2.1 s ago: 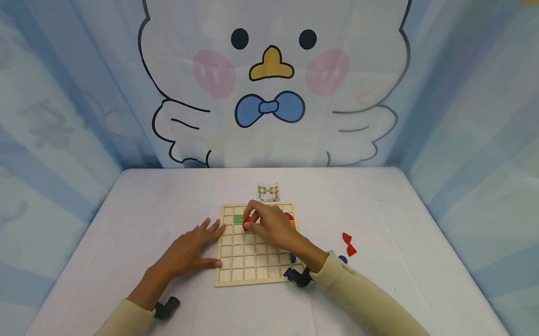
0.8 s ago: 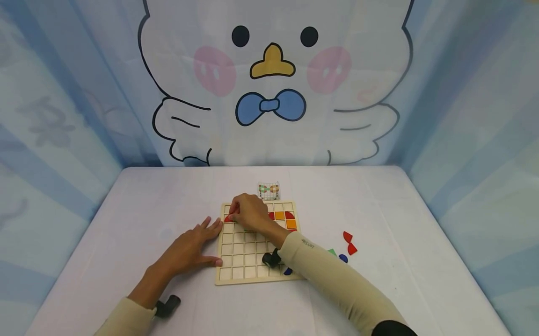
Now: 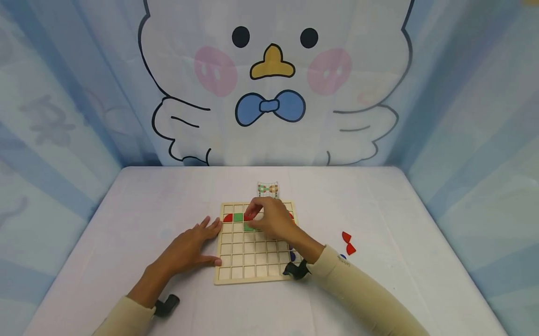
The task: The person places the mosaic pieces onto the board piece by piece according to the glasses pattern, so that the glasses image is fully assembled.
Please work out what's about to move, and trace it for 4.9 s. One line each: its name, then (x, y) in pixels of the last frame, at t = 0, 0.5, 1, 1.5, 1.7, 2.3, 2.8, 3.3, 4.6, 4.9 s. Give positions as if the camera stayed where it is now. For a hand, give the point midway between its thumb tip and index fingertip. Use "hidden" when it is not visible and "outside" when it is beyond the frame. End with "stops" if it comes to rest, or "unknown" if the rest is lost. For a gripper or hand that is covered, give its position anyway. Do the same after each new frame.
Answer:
green square tile: (330, 253) (330, 253) (330, 253) (329, 254) (329, 255) (315, 249) (292, 243) (265, 236) (228, 227) (227, 228)
right hand: (249, 219) (289, 219) (320, 234) (328, 255) (329, 256) (316, 246) (295, 240) (269, 234) (233, 223) (232, 225)

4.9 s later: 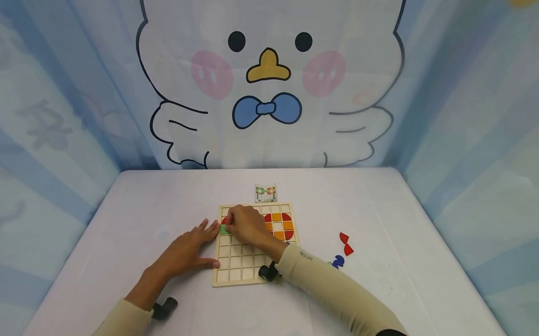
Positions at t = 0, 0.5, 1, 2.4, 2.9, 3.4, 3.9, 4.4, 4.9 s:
red quarter-circle tile: (344, 238) (344, 238) (344, 238) (344, 238) (341, 235) (325, 231) (300, 229) (274, 230) (249, 234)
right hand: (230, 226) (237, 228) (259, 235) (345, 226) (341, 235) (326, 232) (302, 228) (278, 228) (253, 232)

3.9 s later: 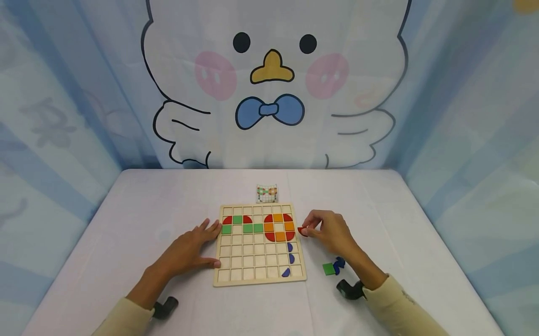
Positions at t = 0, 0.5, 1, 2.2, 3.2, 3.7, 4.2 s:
red quarter-circle tile: (302, 231) (276, 231) (251, 235) (226, 238) stops
right hand: (303, 229) (280, 229) (254, 233) (229, 232) (261, 231) (297, 231) (327, 240)

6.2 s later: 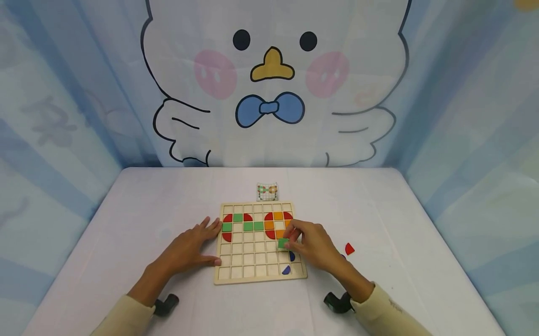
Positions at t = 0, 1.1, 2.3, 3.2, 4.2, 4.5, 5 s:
green square tile: (284, 245) (240, 235) stops
right hand: (285, 241) (242, 233) (239, 233) (241, 236) (309, 233) (333, 235) (345, 246)

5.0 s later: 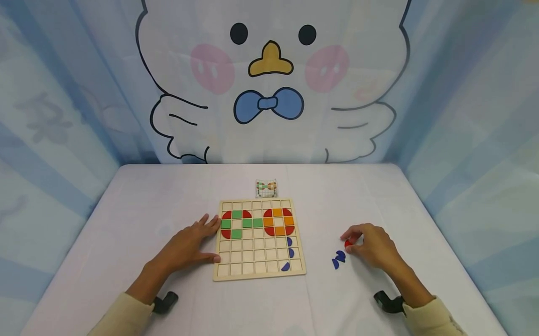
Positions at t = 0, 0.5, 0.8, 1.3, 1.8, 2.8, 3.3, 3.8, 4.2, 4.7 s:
red quarter-circle tile: (348, 244) (350, 244) (347, 243) (313, 232) (273, 225) (247, 233) stops
right hand: (344, 243) (348, 247) (347, 245) (313, 230) (274, 223) (250, 231) (249, 230) (249, 230) (268, 226) (318, 230)

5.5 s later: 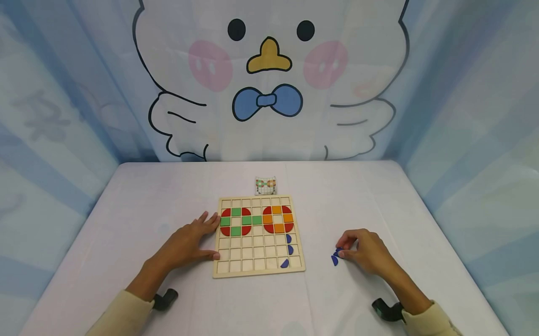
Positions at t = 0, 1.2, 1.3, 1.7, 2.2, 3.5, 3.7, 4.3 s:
blue semicircle tile: (339, 249) (302, 235) (297, 234) (278, 235) (252, 238) (227, 243) stops
right hand: (338, 250) (302, 235) (297, 236) (277, 235) (252, 239) (227, 240) (229, 239) (281, 232)

